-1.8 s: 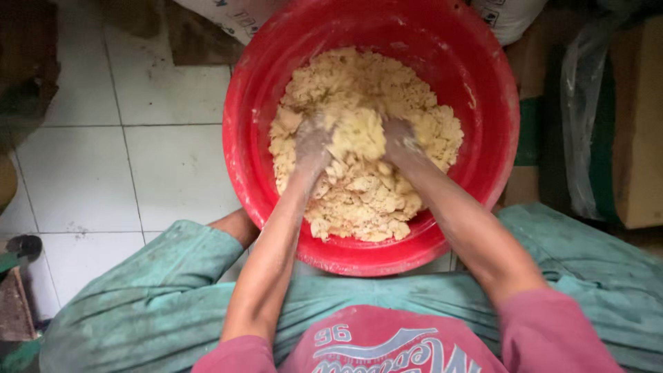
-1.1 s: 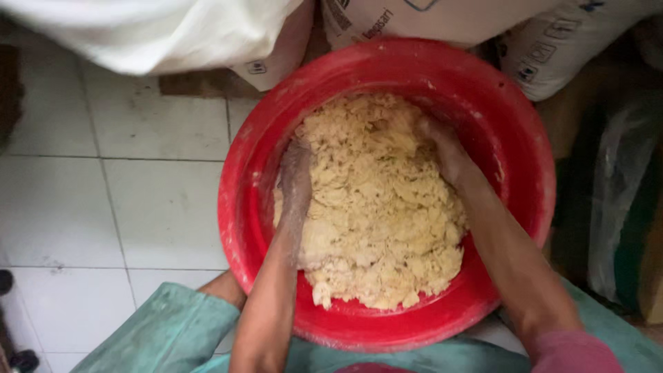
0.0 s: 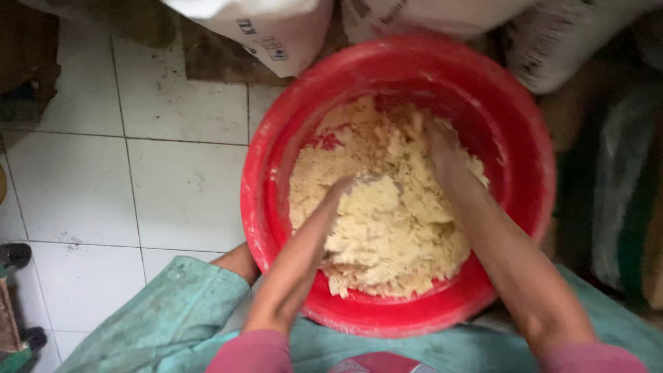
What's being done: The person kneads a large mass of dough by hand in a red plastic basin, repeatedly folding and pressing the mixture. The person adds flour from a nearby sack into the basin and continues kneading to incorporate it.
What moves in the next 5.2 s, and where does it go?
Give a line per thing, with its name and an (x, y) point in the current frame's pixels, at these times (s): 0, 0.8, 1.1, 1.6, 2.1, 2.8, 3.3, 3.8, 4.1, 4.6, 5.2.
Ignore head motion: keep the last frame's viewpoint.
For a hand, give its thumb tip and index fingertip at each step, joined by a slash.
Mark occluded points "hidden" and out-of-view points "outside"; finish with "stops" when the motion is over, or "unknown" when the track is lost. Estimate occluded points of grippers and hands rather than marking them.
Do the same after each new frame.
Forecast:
crumbly yellow dough: (381, 201) (387, 207) (386, 197) (392, 203) (377, 206) (378, 209) (381, 216) (380, 195) (379, 197) (385, 198) (388, 203)
left hand: (374, 177)/(385, 179) (382, 186)/(397, 181) (365, 181)/(362, 167) (320, 162)/(316, 158) (334, 148)/(343, 147) (366, 179)/(382, 179) (352, 203)/(367, 201) (357, 171)/(361, 161) (328, 190)/(303, 181) (346, 136)/(333, 136) (400, 179)/(390, 160)
right hand: (413, 124)/(424, 119) (362, 142)/(370, 111) (422, 165)/(436, 145) (418, 138)/(416, 135) (342, 199)/(346, 177) (375, 164)/(374, 125) (323, 182)/(313, 147) (405, 177)/(411, 142) (428, 178)/(430, 161) (427, 136)/(423, 132) (330, 132)/(341, 107)

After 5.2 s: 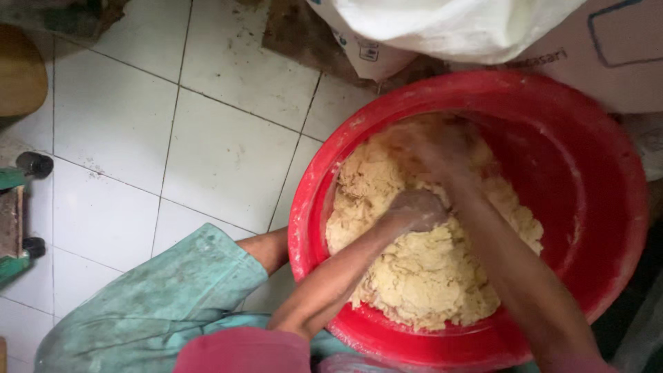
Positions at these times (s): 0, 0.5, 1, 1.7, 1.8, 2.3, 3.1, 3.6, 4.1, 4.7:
crumbly yellow dough: (425, 236) (418, 235) (425, 225) (419, 226) (418, 220) (429, 213) stops
left hand: (443, 213)/(437, 188) (429, 209)/(423, 194) (395, 260)/(410, 205) (421, 152)/(411, 109) (418, 146)/(405, 115) (420, 275)/(402, 242) (393, 173)/(397, 149) (393, 186)/(397, 174) (429, 272)/(431, 259) (397, 194)/(399, 168)
right hand: (395, 146)/(412, 121) (379, 172)/(382, 125) (466, 236)/(506, 221) (429, 175)/(456, 140) (438, 151)/(462, 130) (383, 178)/(403, 161) (369, 184)/(380, 160) (351, 169)/(360, 142) (366, 184)/(375, 158) (375, 176)/(387, 148)

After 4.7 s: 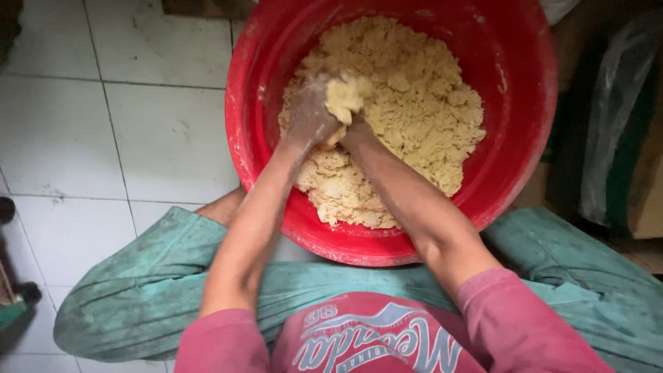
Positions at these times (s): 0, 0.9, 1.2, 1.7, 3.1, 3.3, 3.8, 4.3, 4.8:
left hand: (350, 114)/(343, 87) (384, 96)/(358, 72) (387, 121)/(375, 100) (377, 115)/(373, 103) (381, 84)/(379, 71) (385, 81)/(385, 70) (375, 93)/(376, 83) (375, 95)/(377, 84) (370, 95)/(372, 84)
right hand: (328, 108)/(331, 78) (370, 71)/(379, 40) (371, 72)/(378, 45) (367, 85)/(370, 64) (365, 138)/(369, 106) (358, 152)/(372, 121) (337, 123)/(332, 112) (341, 53)/(346, 25) (353, 61)/(365, 37)

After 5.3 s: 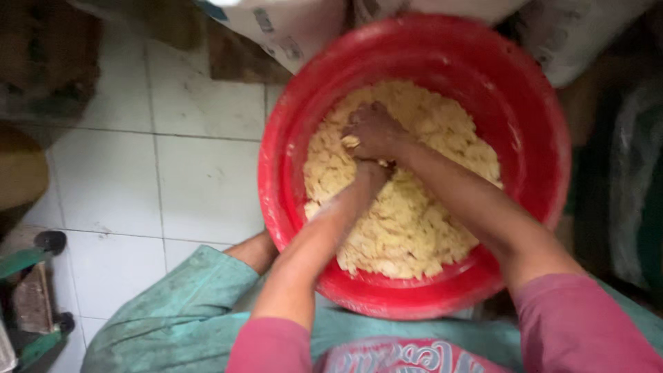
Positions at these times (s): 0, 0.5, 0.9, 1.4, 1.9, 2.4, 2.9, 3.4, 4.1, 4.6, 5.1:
crumbly yellow dough: (400, 182) (400, 175) (394, 178) (393, 189) (395, 188) (394, 202) (384, 194) (393, 189) (384, 187) (390, 198) (383, 184)
left hand: (398, 154)/(402, 144) (400, 172)/(397, 144) (360, 175)/(326, 147) (345, 98)/(341, 89) (374, 136)/(376, 134) (379, 166)/(382, 164) (379, 159)/(384, 160) (383, 156)/(384, 158) (370, 153)/(369, 147) (375, 160)/(376, 150) (375, 139)/(373, 136)
right hand: (352, 156)/(343, 139) (392, 203)/(396, 162) (443, 149)/(469, 121) (382, 109)/(397, 92) (409, 177)/(438, 146) (344, 122)/(351, 117) (423, 98)/(413, 93) (356, 102)/(357, 100) (481, 97)/(469, 92) (333, 108)/(331, 108) (470, 119)/(464, 115)

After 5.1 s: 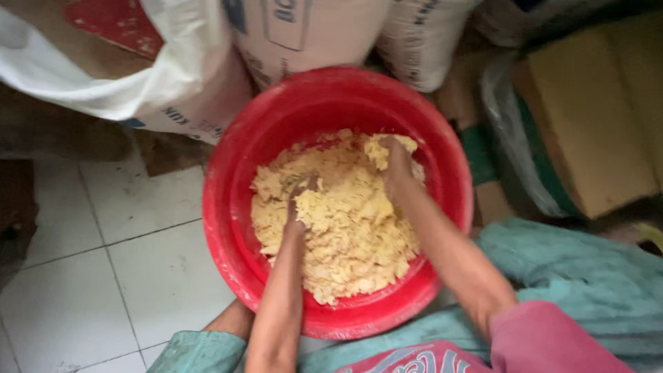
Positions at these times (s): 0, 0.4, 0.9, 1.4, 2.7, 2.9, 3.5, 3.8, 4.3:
crumbly yellow dough: (338, 216) (339, 210) (342, 215) (347, 203) (366, 192) (360, 194) (356, 202) stops
left hand: (316, 180)/(315, 178) (320, 193)/(299, 184) (326, 196)/(309, 185) (330, 208)/(319, 196) (347, 238)/(339, 256) (351, 258)/(342, 267) (314, 177)/(305, 161) (344, 139)/(334, 128) (329, 157)/(316, 151)
right hand: (381, 137)/(377, 135) (428, 162)/(421, 155) (308, 94)/(313, 88) (262, 243)/(260, 224) (284, 181)/(286, 159) (288, 254)/(278, 240) (384, 196)/(393, 174) (376, 163)/(378, 149) (339, 171)/(345, 158)

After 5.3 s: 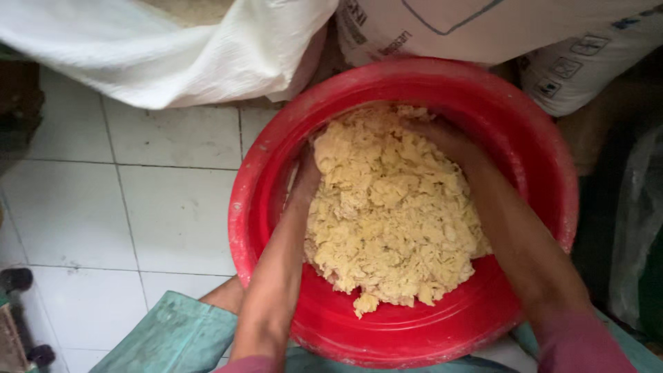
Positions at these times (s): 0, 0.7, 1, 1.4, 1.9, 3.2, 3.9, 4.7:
left hand: (327, 135)/(321, 122) (341, 170)/(347, 169) (354, 178)/(369, 179) (349, 174)/(362, 171) (342, 174)/(360, 174) (342, 217)/(341, 200) (377, 153)/(363, 116) (358, 149)/(342, 108)
right hand: (396, 127)/(405, 110) (450, 184)/(456, 166) (426, 104)/(420, 100) (274, 175)/(274, 154) (492, 140)/(470, 120) (417, 215)/(445, 184) (394, 165)/(410, 131) (448, 261)/(461, 235)

